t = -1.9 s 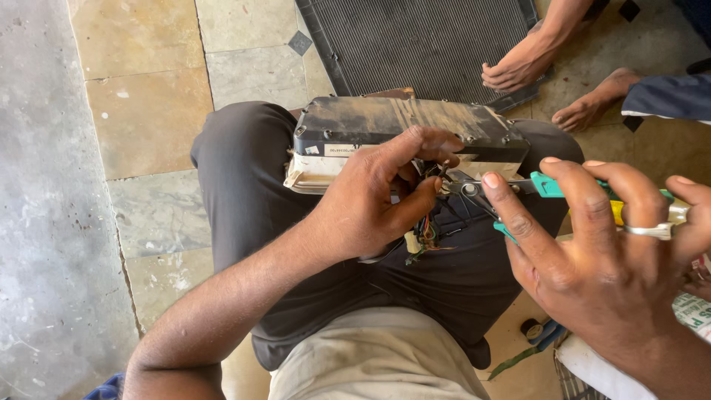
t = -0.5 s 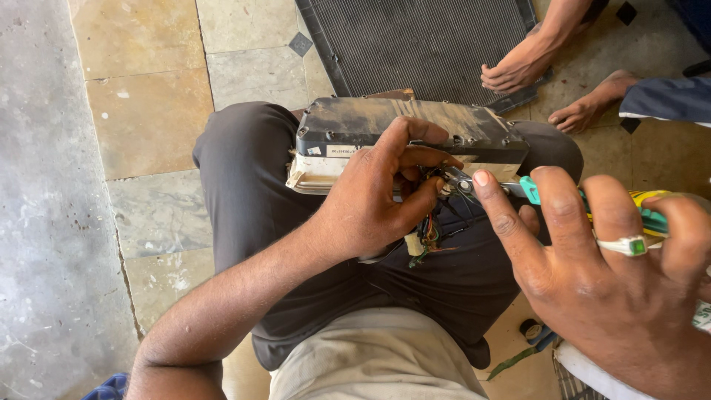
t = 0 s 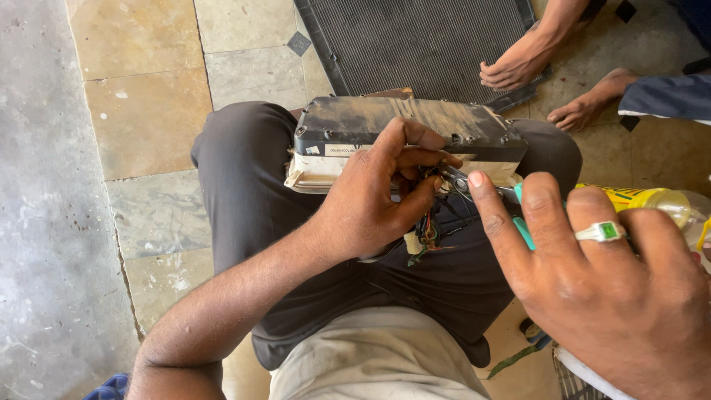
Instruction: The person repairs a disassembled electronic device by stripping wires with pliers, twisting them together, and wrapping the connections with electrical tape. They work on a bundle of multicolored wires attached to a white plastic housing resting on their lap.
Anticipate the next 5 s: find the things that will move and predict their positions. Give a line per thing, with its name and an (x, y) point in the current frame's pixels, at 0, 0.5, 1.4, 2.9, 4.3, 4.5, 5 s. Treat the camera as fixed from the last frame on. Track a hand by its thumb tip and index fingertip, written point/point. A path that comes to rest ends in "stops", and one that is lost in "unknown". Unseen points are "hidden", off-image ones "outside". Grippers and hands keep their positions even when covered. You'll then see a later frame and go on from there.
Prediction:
green-handled wire stripper: (500, 193) (507, 187) (510, 183) (490, 162) (480, 168) (481, 157) (512, 165)
multicolored wire bundle: (429, 224) (428, 225) (428, 225) (427, 211) (427, 202) (425, 208) (423, 229)
left hand: (432, 181)/(432, 142) (433, 185)/(429, 135) (430, 183)/(423, 144) (432, 184)/(423, 170) (419, 193)/(417, 164) (431, 194)/(434, 159) (436, 207)/(440, 184)
right hand: (522, 213)/(498, 170) (529, 198)/(502, 159) (522, 213)/(499, 171) (451, 185)/(468, 152) (446, 185)/(458, 149) (447, 176)/(459, 145) (467, 194)/(487, 154)

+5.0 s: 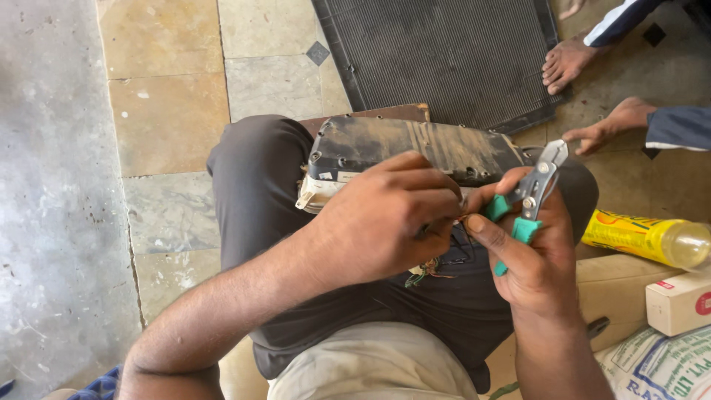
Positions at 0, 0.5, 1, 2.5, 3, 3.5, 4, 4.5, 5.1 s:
green-handled wire stripper: (529, 200) (515, 190) (535, 208) (530, 221) (518, 241) (509, 271) (533, 227) (533, 208) (537, 206)
multicolored wire bundle: (431, 258) (429, 254) (436, 239) (434, 237) (433, 251) (428, 250) (432, 247) stops
left hand: (446, 238)/(452, 216) (450, 221)/(471, 189) (440, 218)/(453, 196) (437, 227)/(451, 203) (446, 229)/(452, 209) (450, 233)/(441, 213) (440, 214)/(445, 197) (443, 236)/(469, 198) (451, 214)/(461, 198)
right hand: (479, 225)/(504, 185) (478, 215)/(494, 173) (473, 216)/(512, 194) (466, 219)/(511, 202) (463, 220)/(503, 213) (452, 226)/(501, 236) (461, 220)/(507, 213) (470, 218)/(507, 189) (469, 219)/(508, 188)

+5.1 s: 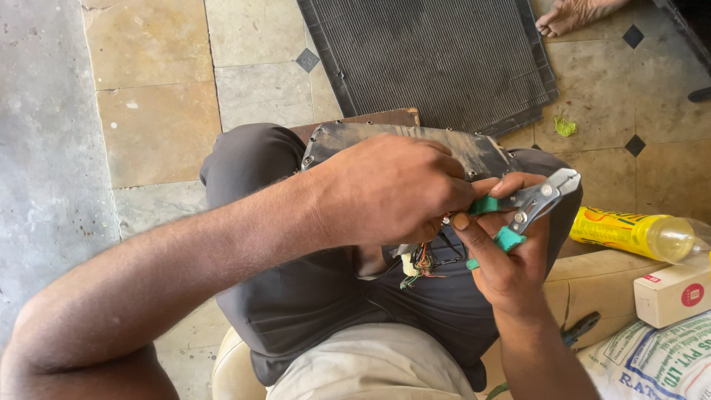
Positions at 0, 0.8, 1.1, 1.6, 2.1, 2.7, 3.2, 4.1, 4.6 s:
green-handled wire stripper: (524, 209) (523, 213) (533, 217) (544, 222) (502, 205) (507, 211) (512, 210) (504, 215) (564, 237)
multicolored wire bundle: (423, 253) (425, 240) (426, 237) (427, 236) (427, 234) (420, 232) (419, 235) (423, 234) (430, 242)
left hand: (440, 219)/(450, 203) (438, 176)/(438, 156) (371, 176)/(365, 176) (400, 244)/(390, 223) (425, 211)/(433, 195) (424, 200)/(427, 184) (416, 201)/(417, 190) (432, 222)/(440, 191) (444, 222)/(445, 205)
right hand: (459, 223)/(495, 191) (459, 227)/(495, 200) (476, 237)/(506, 192) (493, 233)/(524, 203) (451, 210)/(478, 191) (449, 222)/(481, 202) (451, 222)/(484, 199) (453, 220)/(479, 203) (513, 249)/(547, 207)

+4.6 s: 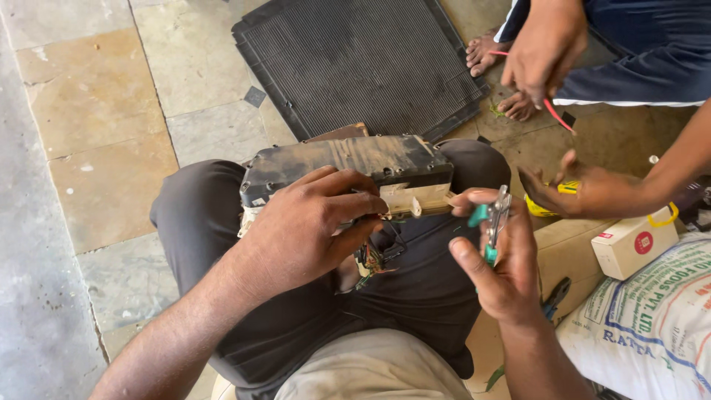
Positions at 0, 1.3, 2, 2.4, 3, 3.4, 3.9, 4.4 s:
green-handled wire stripper: (494, 222) (582, 245) (507, 286) (503, 296) (497, 292) (504, 300) (577, 273) (582, 287)
red wire: (550, 108) (492, 206) (489, 207) (475, 217) (462, 210) (461, 209) (461, 204) (471, 207)
left hand: (382, 229)/(381, 214) (481, 271)/(476, 257) (479, 276)/(481, 261) (493, 299)/(482, 280) (490, 284)/(459, 278) (500, 294)/(467, 289) (504, 303)/(462, 284) (506, 295)/(497, 287)
right hand: (455, 242)/(475, 197) (542, 259)/(556, 222) (491, 290)/(495, 245) (495, 319)/(480, 280) (489, 318)/(480, 271) (497, 330)/(496, 274) (553, 277)/(589, 232) (491, 265)/(525, 249)

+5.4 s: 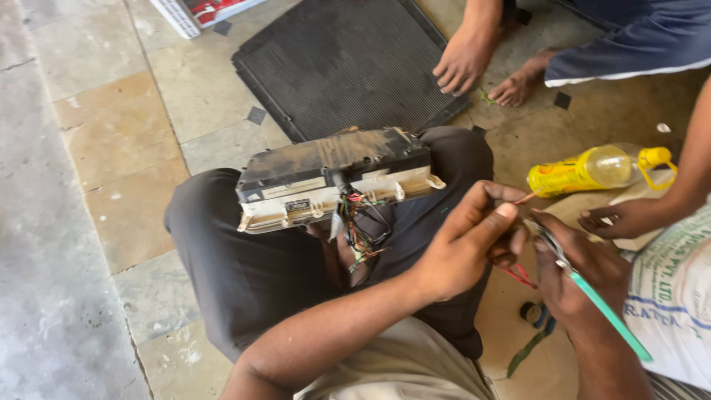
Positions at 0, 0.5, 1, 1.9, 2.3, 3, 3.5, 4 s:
green-handled wire stripper: (583, 287) (545, 260) (566, 222) hidden hidden (488, 299) stops
red wire: (514, 267) (502, 287) (499, 301) (385, 313) (382, 257) (389, 184) (482, 145) (469, 144)
multicolored wire bundle: (358, 229) (358, 229) (358, 229) (358, 229) (358, 229) (346, 239) (348, 225) (356, 234)
left hand: (504, 209)/(521, 205) (484, 215)/(499, 209) (492, 245)/(517, 220) (363, 297)/(356, 275) (313, 253)/(307, 250) (361, 216)/(362, 178) (344, 163)/(351, 182) (346, 179)/(352, 209)
right hand: (543, 244)/(545, 223) (493, 227)/(504, 201) (538, 201)/(546, 199) (370, 280)/(359, 269) (394, 258)/(389, 248) (395, 186)/(390, 180) (390, 173)/(392, 165) (373, 177)/(370, 168)

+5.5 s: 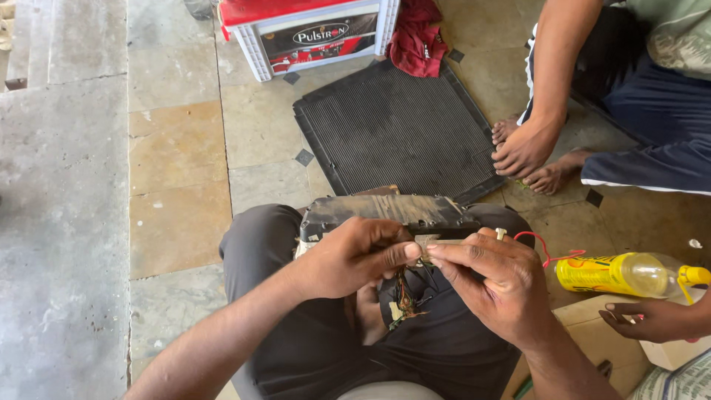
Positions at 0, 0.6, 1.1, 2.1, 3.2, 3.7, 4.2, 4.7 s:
red wire: (538, 241) (541, 254) (552, 261) (550, 254) (542, 250) (543, 252) (541, 256) (546, 234)
left hand: (416, 250)/(403, 266) (428, 264)/(423, 244) (419, 317)/(436, 243) (412, 263)/(416, 234) (419, 270)/(416, 243) (410, 273)/(419, 250) (416, 264)/(422, 246) (427, 252)/(428, 240)
right hand: (437, 258)/(434, 244) (447, 259)/(446, 244) (448, 252)/(445, 237) (450, 251)/(449, 239) (439, 257)/(431, 240) (441, 257)/(424, 241) (437, 265)/(436, 249) (442, 263)/(444, 258)

